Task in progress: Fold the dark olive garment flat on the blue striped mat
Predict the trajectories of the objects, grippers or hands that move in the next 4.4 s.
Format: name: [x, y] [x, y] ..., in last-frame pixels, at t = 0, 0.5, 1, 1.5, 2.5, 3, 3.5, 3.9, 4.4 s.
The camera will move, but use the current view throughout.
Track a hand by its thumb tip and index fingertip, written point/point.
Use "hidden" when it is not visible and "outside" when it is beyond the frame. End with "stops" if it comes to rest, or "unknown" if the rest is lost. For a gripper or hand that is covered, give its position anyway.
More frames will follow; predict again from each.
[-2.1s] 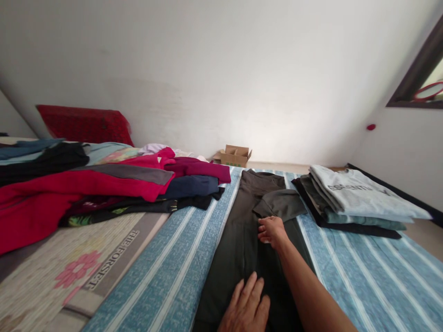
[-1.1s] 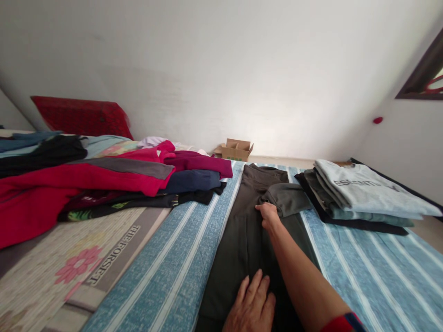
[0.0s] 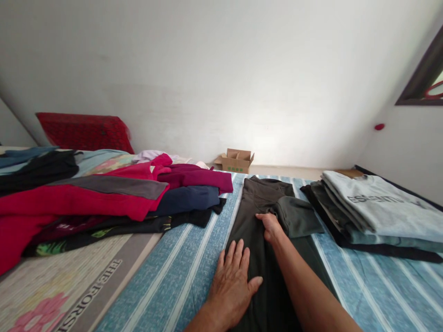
dark olive garment: [262, 253] [262, 241] [263, 238] [261, 234] [273, 224] [272, 224] [272, 225] [265, 228] [266, 229]
left hand: [257, 278]/[249, 251] [255, 232]/[248, 216] [254, 227]/[249, 220] [256, 203]/[250, 198] [260, 195]/[252, 188] [255, 195]/[252, 189] [252, 197]/[253, 190] [256, 205]/[258, 197] [261, 215]/[266, 206]
right hand: [255, 214]/[256, 212] [253, 212]/[257, 213] [261, 218]/[263, 220] [265, 219]/[264, 217] [276, 207]/[271, 203] [280, 210]/[272, 209] [270, 213]/[265, 214] stops

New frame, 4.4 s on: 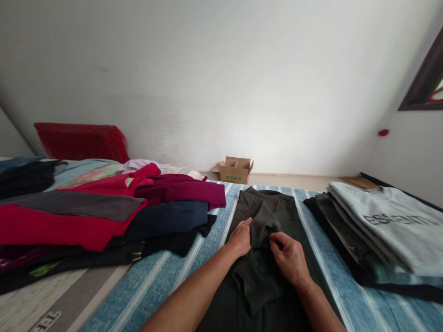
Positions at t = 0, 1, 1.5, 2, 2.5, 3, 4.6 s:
dark olive garment: [264, 258] [271, 261] [275, 261] [275, 262] [274, 264] [275, 270] outside
left hand: [259, 239]/[265, 226] [283, 212]/[283, 207] [283, 208]/[278, 204] [275, 201]/[270, 199] [275, 202]/[274, 197] [292, 219]/[296, 219] outside
right hand: [273, 241]/[267, 240] [297, 246]/[297, 249] [297, 244]/[295, 244] [296, 242]/[294, 234] [290, 244]/[286, 236] [290, 245]/[285, 236] [248, 276]/[247, 265]

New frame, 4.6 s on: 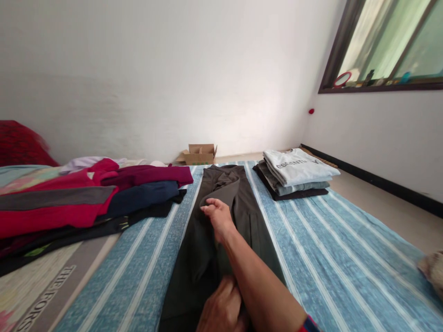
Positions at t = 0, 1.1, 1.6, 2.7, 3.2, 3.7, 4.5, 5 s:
dark olive garment: [223, 242] [227, 244] [227, 244] [226, 237] [226, 233] [230, 229] stops
left hand: [239, 303]/[250, 287] [237, 221]/[237, 224] [235, 216]/[238, 215] [236, 203]/[237, 205] [231, 195]/[232, 195] [237, 191]/[234, 186] [230, 187]/[232, 187] [242, 192]/[241, 191]
right hand: [205, 209]/[205, 205] [241, 243]/[241, 242] [241, 245]/[240, 246] [241, 244]/[237, 247] [237, 245]/[235, 248] [234, 245]/[235, 248] stops

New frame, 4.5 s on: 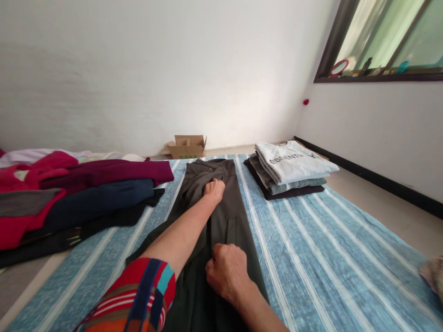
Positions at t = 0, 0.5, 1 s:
left hand: [216, 186]/[218, 186] [229, 192]/[229, 190] [241, 196]/[235, 191]

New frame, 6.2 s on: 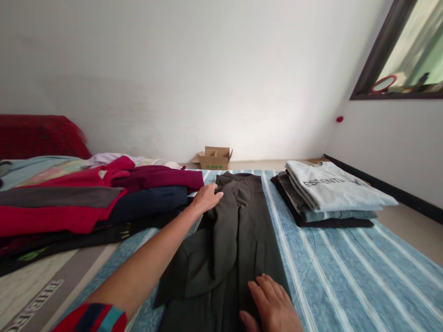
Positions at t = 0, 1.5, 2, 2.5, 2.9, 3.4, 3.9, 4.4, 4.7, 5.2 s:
dark olive garment: [234, 247] [241, 270] [243, 248] [243, 242] [241, 234] [242, 235] [244, 237] [240, 249] stops
left hand: [221, 194]/[218, 191] [270, 235]/[263, 246] [242, 197]/[240, 196] [232, 203]/[236, 199] [232, 203]/[234, 197] [233, 204]/[236, 200] [248, 204]/[247, 199] [254, 210]/[248, 199] stops
right hand: [240, 308]/[248, 287] [300, 260]/[272, 261] unknown

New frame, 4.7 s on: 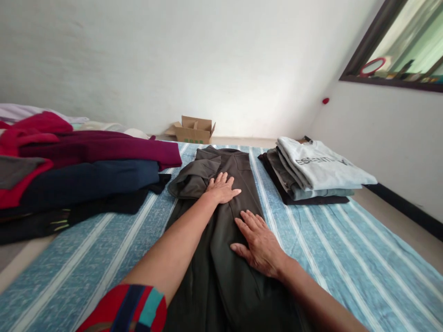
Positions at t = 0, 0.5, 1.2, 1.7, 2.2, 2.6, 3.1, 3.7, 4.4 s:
dark olive garment: [225, 234] [225, 234] [216, 267] [217, 265] [213, 266] [209, 269] [207, 267] [210, 261] [212, 271]
left hand: [240, 190]/[233, 179] [239, 190]/[235, 181] [207, 252]/[205, 241] [213, 238]/[208, 229] [199, 233]/[202, 237] [188, 232]/[183, 235] [181, 232]/[173, 233] [184, 231]/[175, 232] [187, 228]/[180, 227]
right hand: [231, 250]/[235, 223] [212, 285]/[219, 243] [214, 288]/[220, 248] unknown

